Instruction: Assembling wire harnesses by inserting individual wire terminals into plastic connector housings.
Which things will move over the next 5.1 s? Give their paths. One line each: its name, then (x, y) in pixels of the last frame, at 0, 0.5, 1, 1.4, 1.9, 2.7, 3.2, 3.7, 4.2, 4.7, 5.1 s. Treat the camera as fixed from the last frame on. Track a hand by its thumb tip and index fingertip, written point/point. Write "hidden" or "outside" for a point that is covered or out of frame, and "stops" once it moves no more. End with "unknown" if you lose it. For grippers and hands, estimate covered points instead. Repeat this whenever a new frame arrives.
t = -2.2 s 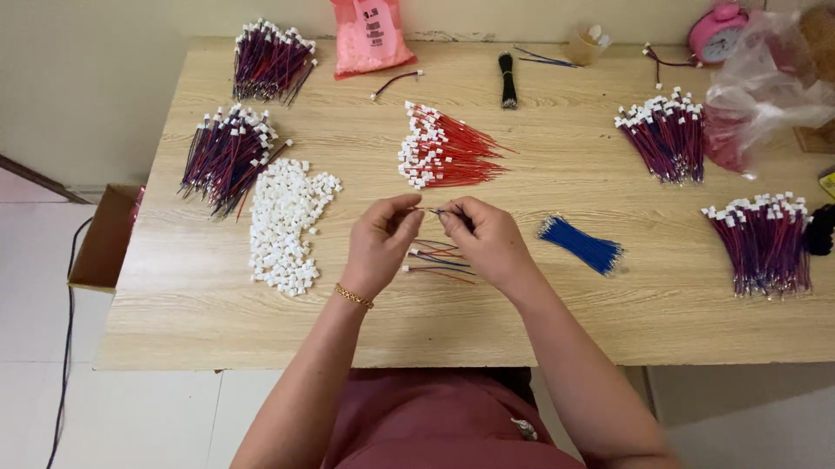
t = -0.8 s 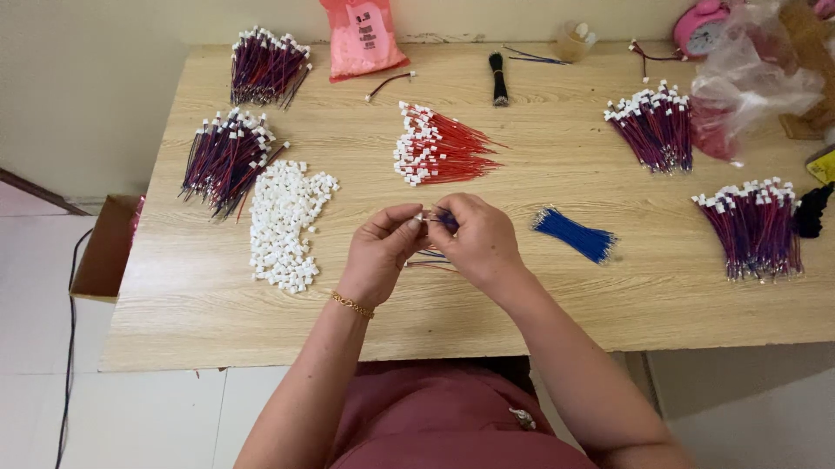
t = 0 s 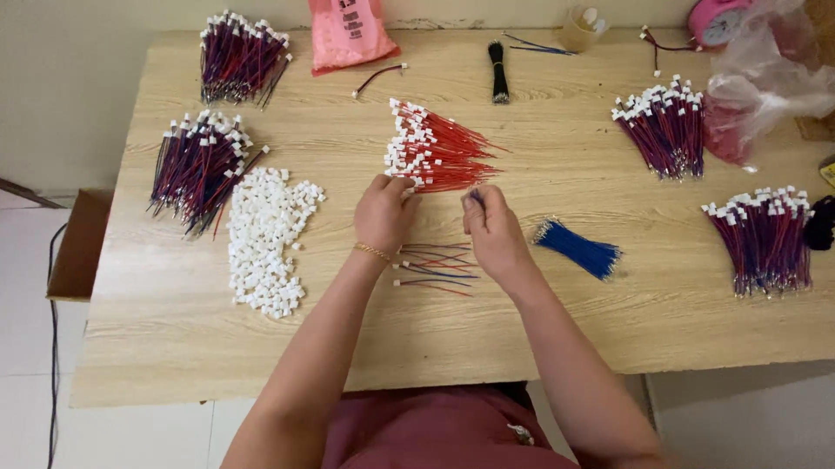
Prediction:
first small bunch of blue wires: (475, 197) (469, 204) (461, 238) (457, 245) (455, 253) (452, 252) (450, 236) (481, 201) (484, 209) (473, 234) (461, 254)
red wire with white connector: (440, 190) (438, 190) (438, 231) (428, 242) (426, 249) (430, 250) (431, 247) (441, 244) (441, 244) hidden hidden
red wire with white connector: hidden hidden hidden hidden hidden hidden hidden (445, 191) (449, 194) (431, 223) (429, 248)
left hand: (413, 200)/(410, 186) (410, 202)/(408, 188) (424, 233)/(425, 224) (414, 241)/(417, 228) (409, 244)/(417, 231) (413, 249)/(419, 236) (412, 246)/(418, 235) (419, 193)/(413, 180) (418, 193)/(416, 188) (411, 233)/(409, 218) (421, 254)/(418, 235)
right hand: (471, 197)/(466, 199) (449, 210)/(450, 203) (438, 242)/(437, 233) (436, 247)/(442, 243) (437, 259)/(441, 251) (435, 258)/(440, 248) (442, 247)/(440, 241) (477, 205)/(474, 206) (468, 207)/(465, 207) (454, 237)/(456, 232) (444, 257)/(448, 254)

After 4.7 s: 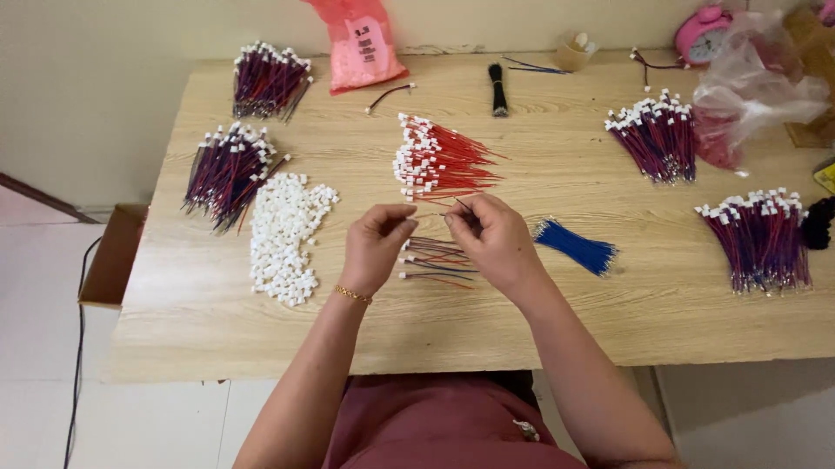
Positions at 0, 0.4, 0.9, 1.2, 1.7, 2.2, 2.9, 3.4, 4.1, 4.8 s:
first small bunch of blue wires: (467, 216) (455, 231) (445, 233) (445, 231) (441, 235) (449, 221) (465, 209) (454, 224) (449, 235) (443, 240)
red wire with white connector: (432, 215) (428, 231) (422, 232) (422, 233) (427, 237) (429, 234) hidden hidden hidden hidden
red wire with white connector: hidden hidden hidden hidden hidden (439, 190) (442, 202) (428, 218) (430, 232) (431, 238)
left hand: (414, 223)/(412, 209) (422, 239)/(420, 222) (408, 235)/(412, 219) (410, 237)/(413, 222) (416, 239)/(418, 228) (411, 199)/(409, 187) (418, 199)/(419, 196) (409, 217)/(419, 209) (414, 230)/(419, 217) (420, 235)/(424, 225)
right hand: (450, 218)/(452, 214) (440, 233)/(444, 232) (431, 239)/(435, 239) (432, 237)/(438, 240) (429, 238)/(436, 237) (442, 225)/(444, 226) (456, 214)/(452, 202) (447, 222)/(445, 217) (437, 236)/(442, 236) (434, 239)/(440, 237)

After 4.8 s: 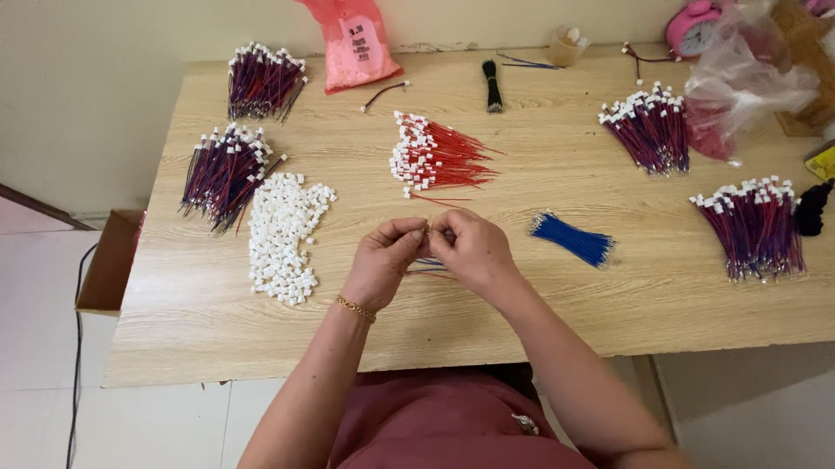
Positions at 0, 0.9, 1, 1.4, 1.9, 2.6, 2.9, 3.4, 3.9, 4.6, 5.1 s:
second small bunch of blue wires: hidden (565, 226) (570, 222) (590, 200) (623, 175) (483, 216) (479, 211) (471, 208) (446, 218) (441, 222) (446, 227)
red wire with white connector: hidden (440, 202) (440, 202) (440, 202) (440, 202) (440, 202) (441, 204) (433, 209) (426, 229) (422, 233) (418, 234)
left hand: (418, 231)/(422, 221) (538, 286)/(552, 266) (553, 294)/(567, 263) (568, 292)/(569, 240) (567, 293)/(567, 241) (419, 206)/(423, 192) (412, 207)/(400, 194) (410, 199)/(400, 194) (416, 225)/(416, 210) (411, 231)/(414, 223) (404, 230)/(402, 213)
right hand: (432, 234)/(438, 232) (568, 233)/(573, 230) (573, 228)/(578, 225) (593, 209)/(588, 202) (634, 183)/(628, 179) (476, 220)/(470, 221) (475, 216)/(470, 211) (468, 210)/(465, 209) (436, 218)/(433, 219) (425, 228)/(425, 228) (428, 236)/(432, 231)

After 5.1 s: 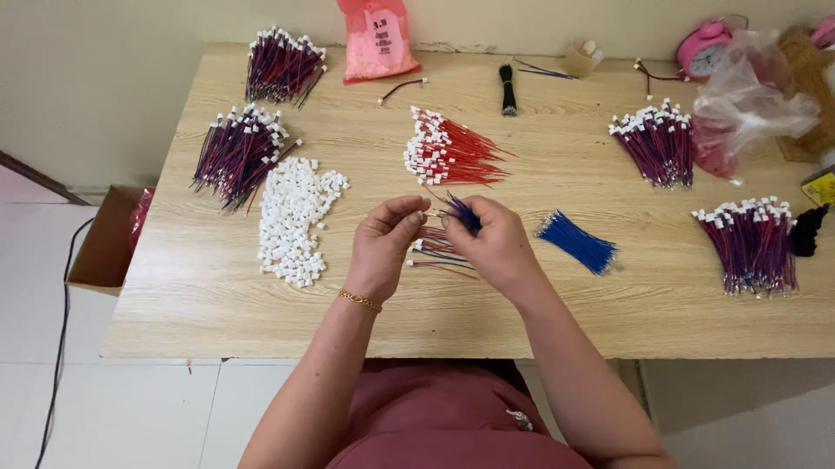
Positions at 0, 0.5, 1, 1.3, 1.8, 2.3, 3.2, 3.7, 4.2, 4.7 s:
second small bunch of blue wires: (463, 214) (458, 219) (465, 220) (459, 218) (455, 216) (454, 217) (487, 178) (468, 193) (469, 209) (459, 215)
red wire with white connector: (437, 195) (437, 195) (437, 195) (437, 195) (437, 195) (437, 195) (447, 203) (443, 198) (459, 206) (451, 215)
left hand: (419, 216)/(419, 199) (423, 222)/(423, 202) (431, 223)/(431, 204) (430, 222)/(429, 207) (426, 220)/(425, 207) (428, 223)/(427, 209) (424, 190)/(427, 182) (424, 200)/(426, 194) (439, 211)/(440, 204) (431, 215)/(434, 212)
right hand: (445, 221)/(449, 217) (446, 222)/(450, 218) (453, 228)/(457, 226) (451, 226)/(455, 223) (444, 222)/(448, 221) (442, 221)/(448, 220) (486, 180)/(481, 181) (458, 193)/(456, 200) (451, 217)/(451, 209) (449, 220)/(449, 212)

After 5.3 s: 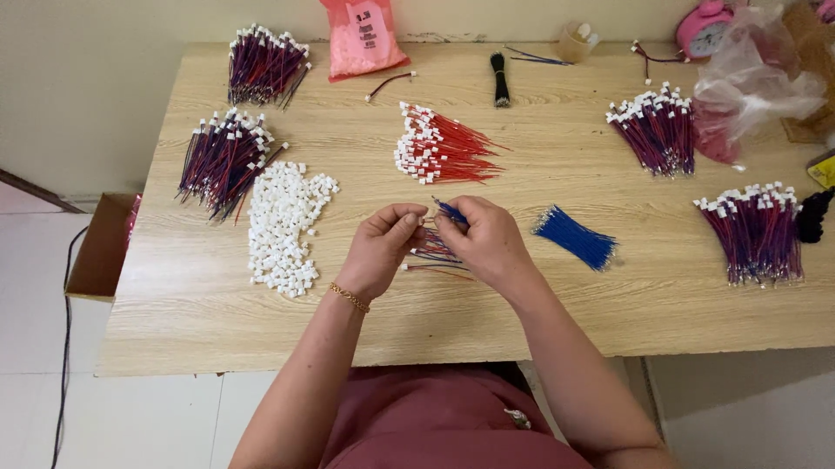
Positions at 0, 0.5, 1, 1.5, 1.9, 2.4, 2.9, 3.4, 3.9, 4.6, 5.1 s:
second small bunch of blue wires: (451, 212) (449, 212) (447, 210) (448, 209) (445, 211) (445, 209) (496, 173) (472, 184) (460, 199) (457, 210) (453, 215)
red wire with white connector: (429, 220) (428, 221) (428, 220) (428, 218) (430, 218) (431, 215) (441, 217) (447, 213) hidden hidden hidden
red wire with white connector: hidden hidden hidden hidden hidden hidden hidden (449, 189) (442, 199) (436, 215) (432, 217)
left hand: (414, 217)/(423, 212) (415, 217)/(422, 212) (413, 216)/(422, 209) (410, 216)/(419, 208) (414, 217)/(422, 209) (420, 213)/(427, 207) (416, 212)/(416, 204) (422, 191)/(419, 186) (432, 203)/(432, 195) (417, 215)/(423, 207) (416, 216)/(424, 206)
right hand: (437, 220)/(442, 215) (436, 222)/(442, 221) (434, 220)/(441, 219) (434, 221)/(440, 220) (437, 220)/(445, 220) (432, 218)/(441, 220) (484, 179)/(474, 185) (467, 187)/(466, 189) (449, 199)/(446, 200) (443, 215)/(447, 212) (440, 221)/(443, 215)

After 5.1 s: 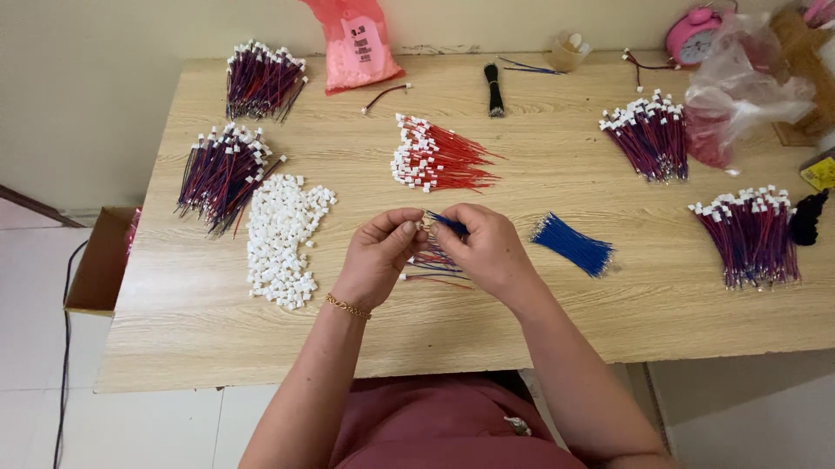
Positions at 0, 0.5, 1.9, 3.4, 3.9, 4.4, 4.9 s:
second small bunch of blue wires: (449, 224) (443, 222) (492, 185) (459, 223) (454, 223) (449, 229) (448, 228)
red wire with white connector: (428, 227) (424, 225) (445, 224) hidden hidden hidden hidden
red wire with white connector: hidden hidden (460, 186) (447, 217) (431, 223) stops
left hand: (413, 226)/(420, 215) (409, 224)/(416, 214) (438, 193)/(433, 182) (429, 221)/(433, 218) (413, 216)/(426, 217) stops
right hand: (436, 231)/(439, 225) (428, 228)/(435, 226) (483, 186)/(481, 185) (447, 225)/(447, 222) (444, 223)/(445, 222) (440, 232)/(441, 231) (435, 231)/(443, 233)

